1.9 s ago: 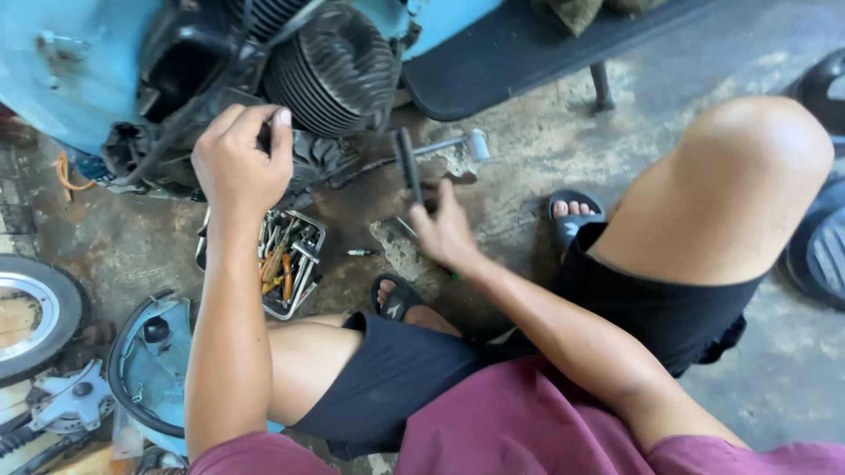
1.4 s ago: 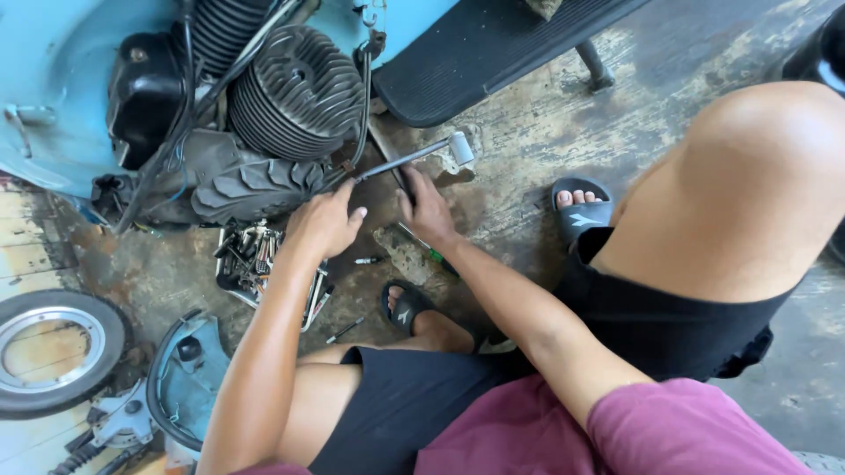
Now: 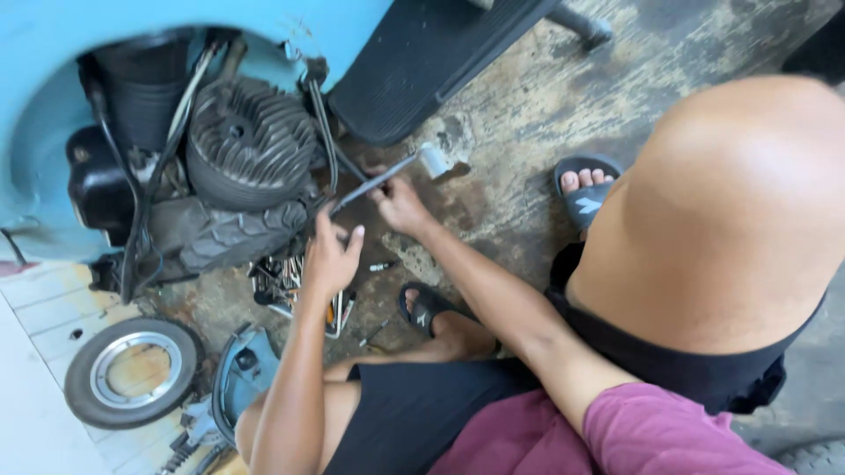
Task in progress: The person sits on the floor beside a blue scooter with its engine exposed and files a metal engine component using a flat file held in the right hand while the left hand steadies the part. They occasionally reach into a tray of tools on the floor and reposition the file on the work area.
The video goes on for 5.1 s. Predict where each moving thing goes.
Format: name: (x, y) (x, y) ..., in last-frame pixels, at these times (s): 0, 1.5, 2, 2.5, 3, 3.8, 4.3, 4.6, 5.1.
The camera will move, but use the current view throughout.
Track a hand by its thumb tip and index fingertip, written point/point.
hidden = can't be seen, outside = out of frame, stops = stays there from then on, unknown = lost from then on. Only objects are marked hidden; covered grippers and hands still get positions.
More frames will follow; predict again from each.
flat metal file: (357, 172) (354, 167) (360, 183) (366, 176) (368, 183) (368, 175) (384, 155) (386, 161) (395, 175)
left hand: (359, 235)/(331, 208) (355, 269)/(344, 265) (357, 270)/(342, 269) (356, 273)/(350, 267) (352, 269)/(349, 263) (352, 234)/(330, 208) (351, 239)/(341, 230) (350, 239)/(344, 232) (344, 241)/(344, 236)
right hand: (372, 192)/(366, 180) (364, 203)/(370, 187) (361, 210)/(370, 191) (381, 204)/(375, 181) (388, 225)/(376, 207) (373, 206)/(377, 196) (390, 180)/(398, 175) (400, 185)/(403, 168) (387, 194)/(393, 168)

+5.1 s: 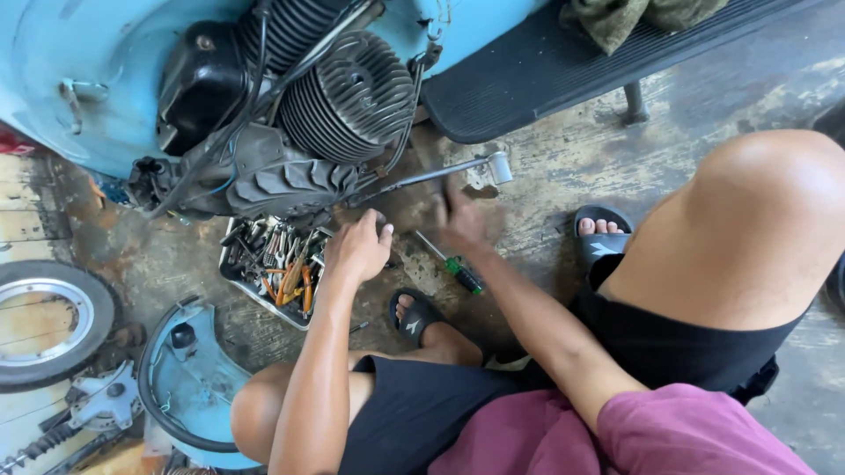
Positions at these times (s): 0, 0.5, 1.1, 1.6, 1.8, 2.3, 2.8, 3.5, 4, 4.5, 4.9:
flat metal file: (442, 182) (473, 172) (395, 205) (378, 209) (364, 203) (355, 209) (351, 215) (356, 214) (359, 204) (366, 208) (368, 207)
left hand: (385, 230)/(380, 225) (380, 227)/(374, 226) (326, 241)/(315, 246) (255, 208)/(258, 229) (250, 202)/(252, 219) (259, 198)/(251, 212) (264, 203)/(259, 215) (267, 214)/(266, 223) (263, 224)/(266, 231) (268, 208)/(272, 218) (272, 205)/(280, 217)
right hand: (429, 197)/(441, 175) (462, 195)/(478, 175) (402, 219)/(401, 212) (382, 213)/(381, 195) (365, 217)/(372, 193) (356, 214)/(356, 196) (357, 229)/(358, 207) (355, 229)/(353, 213) (362, 216)/(357, 196) (364, 219)/(361, 205) (366, 222)/(366, 203)

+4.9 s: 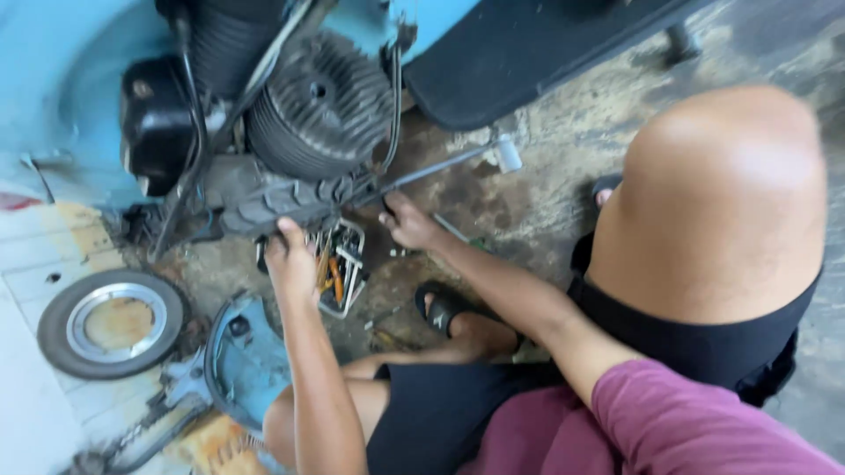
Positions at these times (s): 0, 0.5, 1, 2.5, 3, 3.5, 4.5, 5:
flat metal file: (382, 201) (385, 206) (395, 219) (382, 219) (388, 213) (385, 199) (382, 205) (379, 206)
left hand: (281, 217)/(294, 224) (283, 220)/(297, 232) (272, 218)/(286, 228) (270, 220)/(285, 227) (279, 217)/(285, 222) (277, 215)/(286, 221) (272, 213)/(283, 216) (259, 214)/(290, 223)
right hand: (381, 216)/(379, 196) (390, 220)/(391, 194) (395, 208)/(392, 190) (390, 217)/(383, 216) (398, 215)/(391, 210) (387, 210)/(385, 186) (388, 220)/(389, 193) (385, 218)/(386, 191)

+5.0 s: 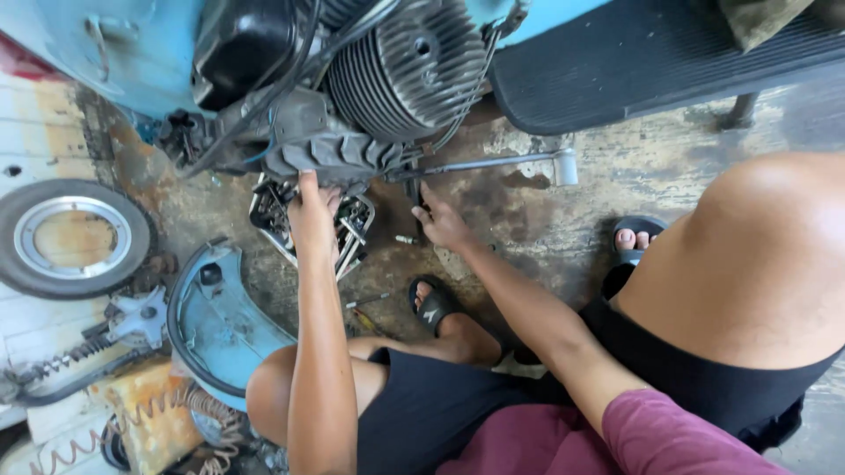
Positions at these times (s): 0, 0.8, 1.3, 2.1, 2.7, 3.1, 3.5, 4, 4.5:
flat metal file: (413, 191) (418, 188) (421, 190) (457, 171) (477, 162) (487, 160) stops
grey finned flywheel fan: (330, 157) (330, 157) (330, 157) (338, 146) (341, 151) (338, 147) (329, 154) (340, 143) (336, 149)
left hand: (309, 163)/(328, 182) (321, 160)/(334, 180) (324, 157)/(334, 174) (364, 159)/(303, 168) (308, 158)/(341, 164) (335, 190)/(314, 189) (255, 147)/(333, 168) (373, 198)/(371, 178) (329, 133)/(313, 156)
right hand: (416, 205)/(424, 178) (419, 203)/(426, 177) (422, 206)/(429, 178) (454, 198)/(470, 178) (471, 184)/(490, 166) (477, 180)/(494, 162) (485, 180)/(500, 162) stops

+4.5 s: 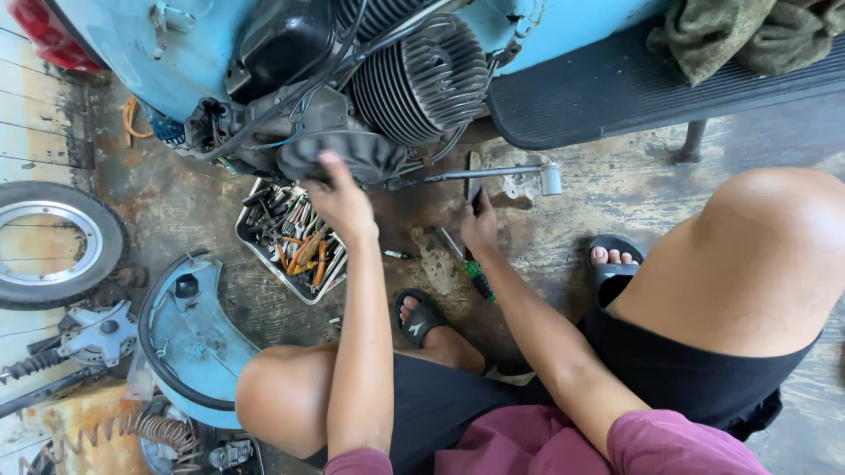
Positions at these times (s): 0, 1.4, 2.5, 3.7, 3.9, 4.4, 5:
flat metal file: (473, 182) (483, 194) (483, 195) (481, 187) (482, 189) (485, 188) (486, 197)
grey finned flywheel fan: (341, 157) (342, 155) (346, 158) (345, 157) (349, 155) (354, 155) (357, 153)
left hand: (337, 141)/(313, 164) (315, 176)/(312, 191) (353, 158)/(322, 172) (293, 168)/(366, 180) (305, 162)/(361, 174) (400, 166)/(314, 151) (405, 175)/(306, 164)
right hand: (467, 199)/(483, 185) (475, 213)/(499, 192) stops

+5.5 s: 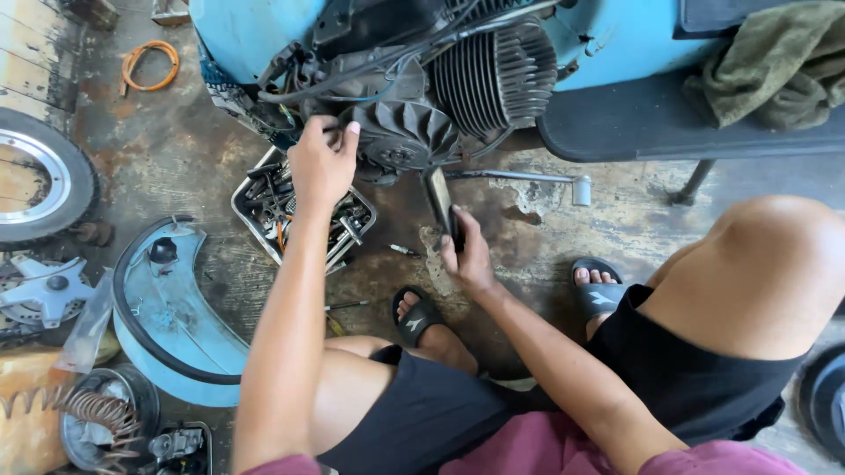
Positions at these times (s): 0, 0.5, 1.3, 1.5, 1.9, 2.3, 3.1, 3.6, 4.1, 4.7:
flat metal file: (442, 207) (422, 133) (429, 174) (424, 179) (435, 175) (427, 158) (425, 170) (426, 158) (425, 153) (427, 168)
left hand: (356, 128)/(338, 127) (371, 135)/(343, 131) (382, 130)/(354, 132) (381, 136)/(353, 139) (376, 129)/(347, 130) (377, 136)/(348, 135) (371, 138)/(343, 137) stops
right hand: (445, 238)/(455, 206) (416, 181)/(423, 155) (425, 207)/(428, 188) (419, 218)/(422, 201) (427, 211)/(438, 190) (417, 189)/(426, 169) (419, 201)/(426, 184) (417, 194)/(425, 176) (418, 195)/(428, 175) (421, 202)/(428, 183)

